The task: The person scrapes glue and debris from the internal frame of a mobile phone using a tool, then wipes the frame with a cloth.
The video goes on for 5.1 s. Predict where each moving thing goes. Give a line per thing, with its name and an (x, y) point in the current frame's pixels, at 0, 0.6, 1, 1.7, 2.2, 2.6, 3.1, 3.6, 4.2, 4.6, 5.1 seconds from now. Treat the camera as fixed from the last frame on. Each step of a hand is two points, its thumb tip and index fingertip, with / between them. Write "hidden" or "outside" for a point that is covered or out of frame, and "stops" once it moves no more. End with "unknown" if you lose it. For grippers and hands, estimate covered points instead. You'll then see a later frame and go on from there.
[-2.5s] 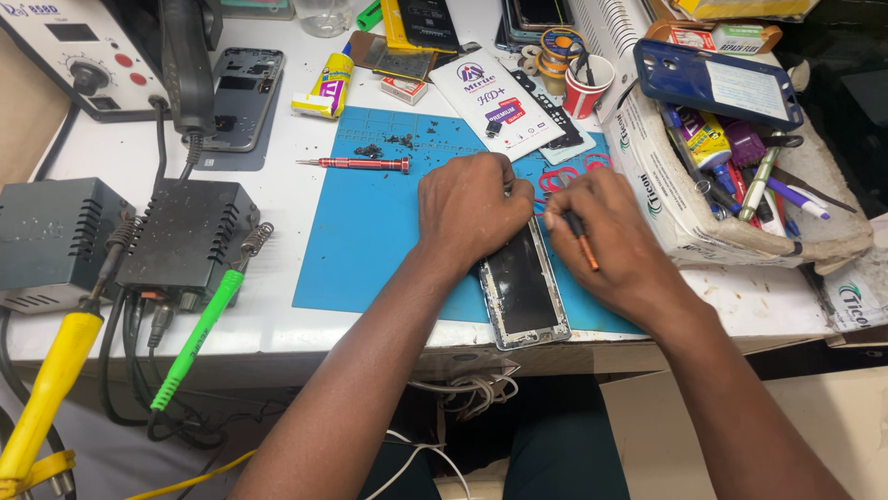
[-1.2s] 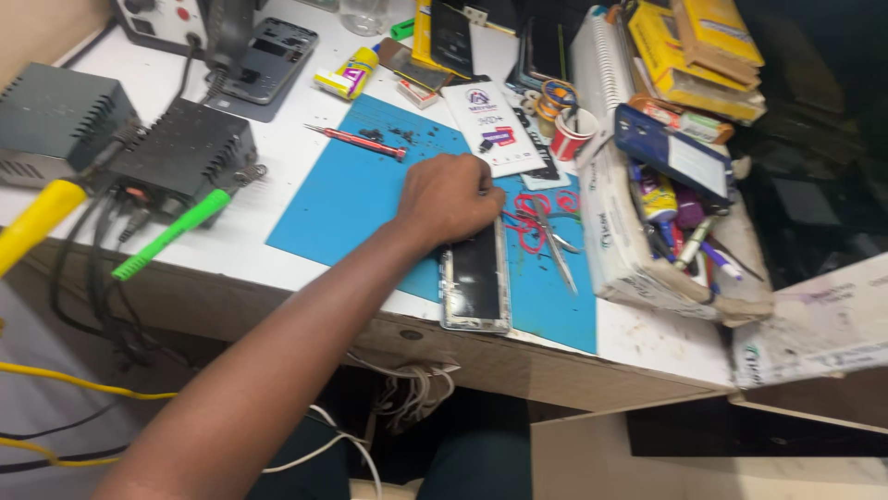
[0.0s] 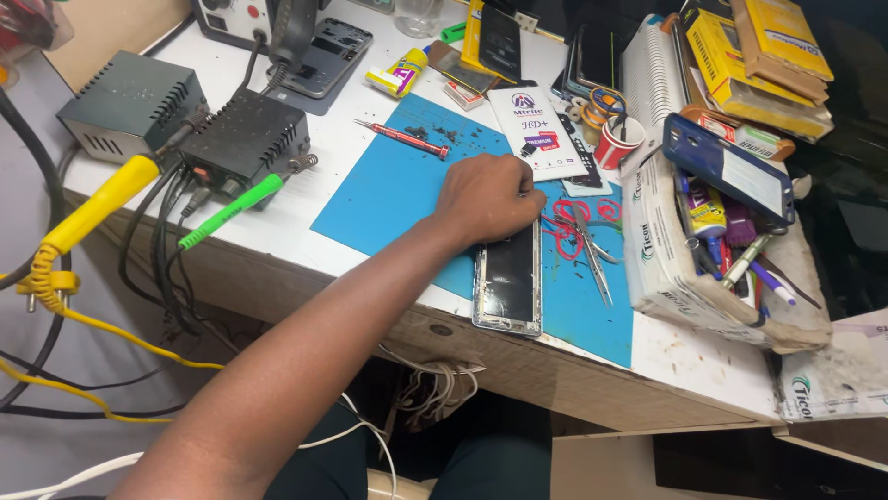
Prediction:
opened phone frame with black interior: (508, 264) (517, 268) (518, 269) (520, 265) (521, 264) (522, 262) (527, 251) (514, 276) stops
black and copper scraping tool: hidden (614, 375) (606, 371) (608, 340) (585, 329) (629, 321) (621, 297) (635, 294) (583, 274) (579, 279) (577, 277)
left hand: (536, 199)/(518, 200) (537, 191)/(523, 190) (535, 190)/(520, 190) (536, 188)/(523, 188) (533, 187)/(514, 196) (541, 180)/(522, 184) (544, 163)/(533, 168) (541, 205)/(531, 201) stops
right hand: (663, 355)/(676, 335) (580, 349)/(586, 339) (575, 345)/(581, 339) (576, 323)/(576, 302) (559, 326)/(568, 308) (596, 293)/(608, 294) (584, 270)/(586, 283) (617, 267)/(599, 248) (564, 254)/(570, 249) stops

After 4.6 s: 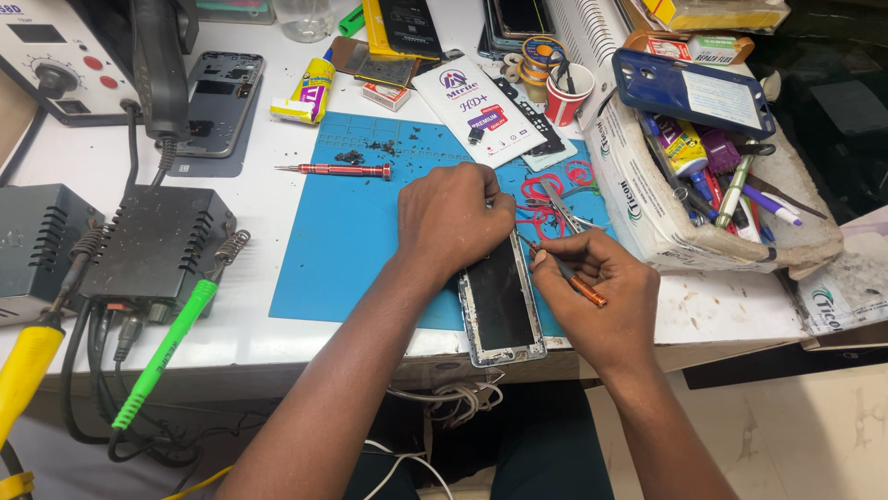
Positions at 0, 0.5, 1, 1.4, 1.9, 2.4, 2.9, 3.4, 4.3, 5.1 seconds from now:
black and copper scraping tool: (565, 272) (562, 273) (557, 274) (555, 278) (542, 284) (559, 273) (552, 279) (549, 272) (554, 270) (557, 267)
right hand: (540, 256)/(544, 245) (540, 254)/(542, 248) (537, 261)/(542, 246) (535, 264)/(539, 250) (524, 271)/(528, 255) (537, 256)/(540, 240) (530, 267)/(532, 242) (528, 265)/(531, 240) (532, 256)/(536, 240) (532, 249)/(534, 236)

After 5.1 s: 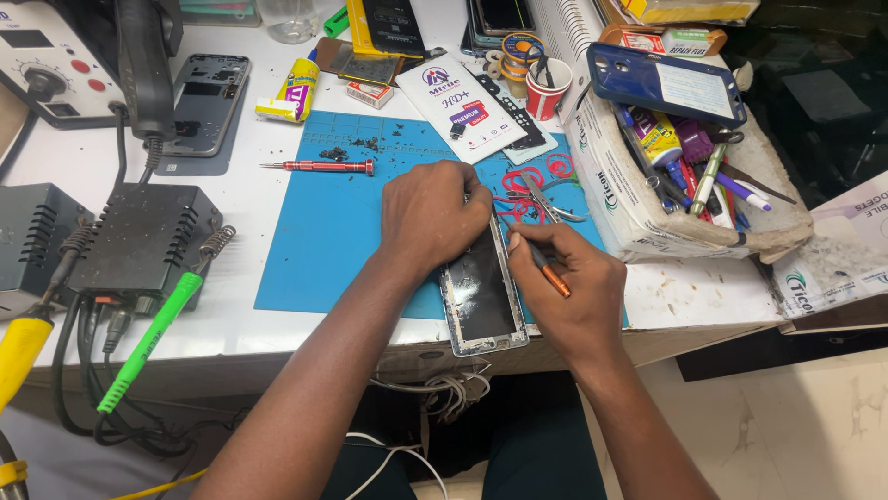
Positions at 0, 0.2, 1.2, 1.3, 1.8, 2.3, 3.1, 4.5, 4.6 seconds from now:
black and copper scraping tool: (537, 258) (534, 260) (536, 257) (534, 258) (529, 250) (540, 224) (569, 239) (531, 255) (537, 260)
right hand: (513, 241)/(515, 228) (510, 246)/(515, 233) (511, 242)/(514, 231) (510, 245)/(515, 235) (506, 237)/(511, 225) (510, 220)/(507, 196) (537, 218)/(554, 232) (514, 243)/(521, 234) (519, 244)/(524, 232)

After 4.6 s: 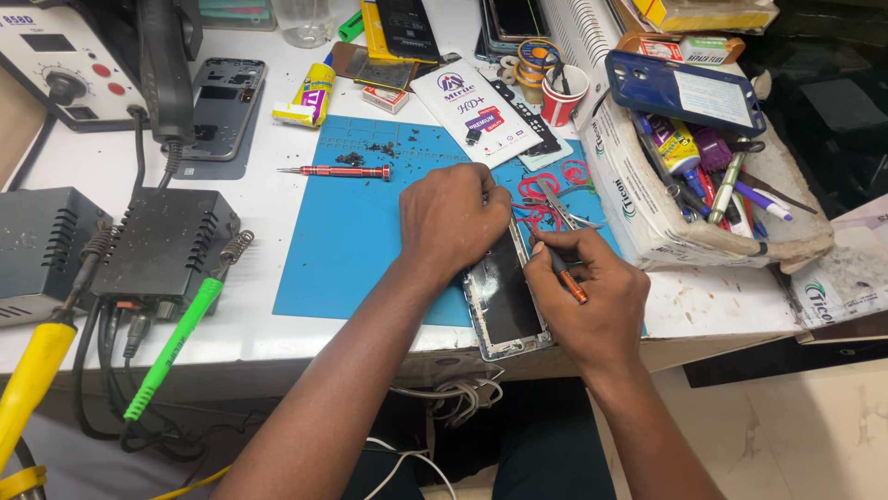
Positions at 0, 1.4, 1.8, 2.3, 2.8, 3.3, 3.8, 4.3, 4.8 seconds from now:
opened phone frame with black interior: (498, 281) (499, 279) (502, 272) (502, 274) (501, 272) (504, 260) stops
black and copper scraping tool: (556, 265) (561, 253) (557, 224) (541, 214) (578, 192) (576, 201) (571, 209) (550, 193) (566, 181)
left hand: (499, 193)/(486, 199) (500, 195)/(489, 198) (497, 184)/(488, 188) (491, 183)/(485, 185) (492, 183)/(486, 185) (499, 164)/(495, 170) (494, 157)/(490, 165) stops
right hand: (538, 249)/(543, 237) (543, 232)/(548, 213) (525, 214)/(531, 203) (517, 214)/(531, 194) (552, 192)/(561, 187) (539, 193)/(540, 187) (527, 202)/(529, 187) (521, 192)/(531, 183) (529, 182)/(532, 172)

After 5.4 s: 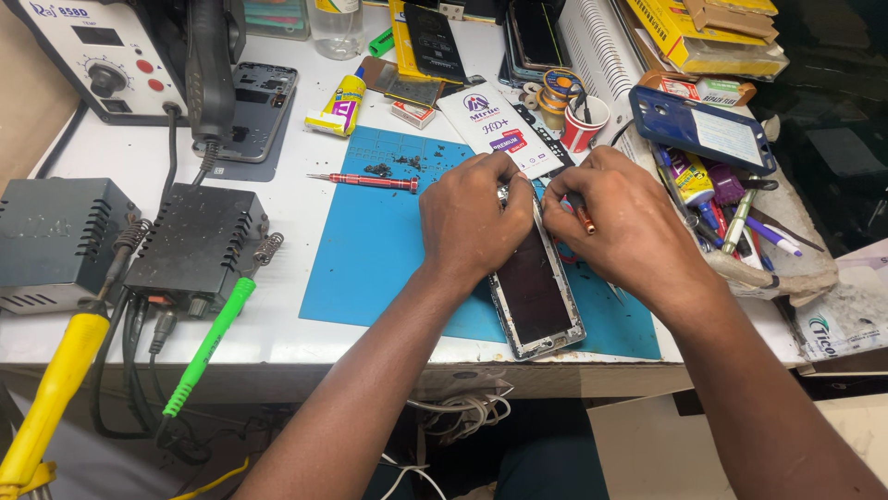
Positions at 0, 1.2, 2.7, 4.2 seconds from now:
opened phone frame with black interior: (530, 272) (517, 294) stops
black and copper scraping tool: (574, 204) (576, 278) (562, 277) (573, 272)
left hand: (518, 182)/(513, 185) (515, 207)/(501, 213) (513, 208)/(495, 217) (521, 213)/(504, 220)
right hand: (546, 209)/(558, 195) (556, 265)/(556, 256) (544, 265)/(548, 252) (556, 252)/(558, 239)

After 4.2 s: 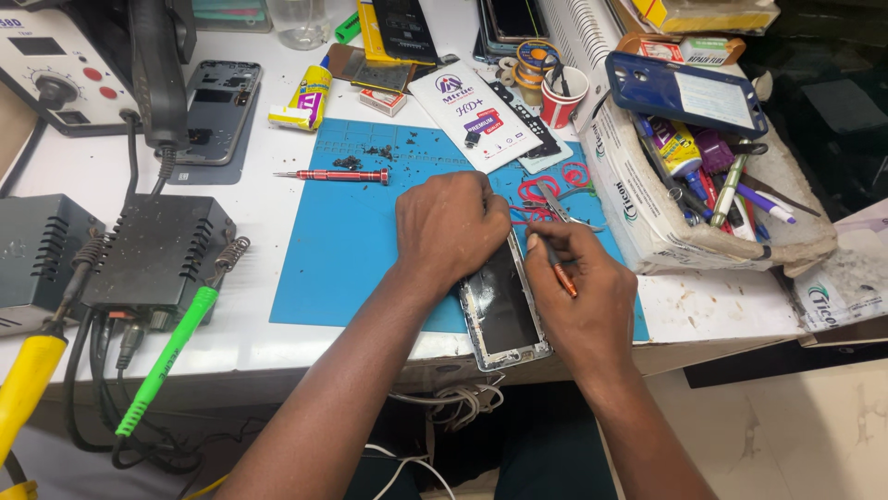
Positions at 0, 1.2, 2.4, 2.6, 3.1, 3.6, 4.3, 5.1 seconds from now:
black and copper scraping tool: (552, 260) (533, 224) (568, 262) (550, 277) (588, 255) (554, 269) (545, 271) (541, 264)
right hand: (532, 239)/(535, 226) (513, 222)/(529, 212) (525, 262)/(529, 243) (513, 275)/(522, 263) (559, 232)/(552, 212) (533, 254)/(537, 243) (526, 257)/(532, 243) (521, 249)/(533, 240)

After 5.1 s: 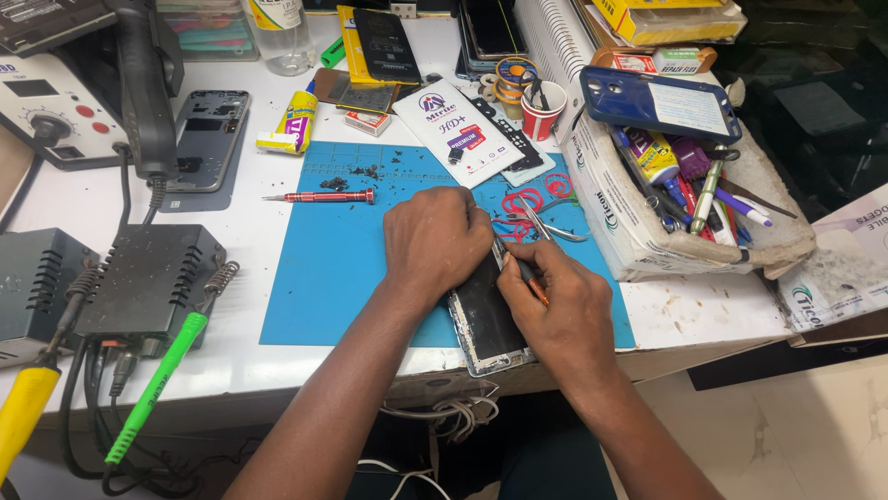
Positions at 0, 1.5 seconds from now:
right hand: (506, 261)/(517, 251) (497, 231)/(508, 219)

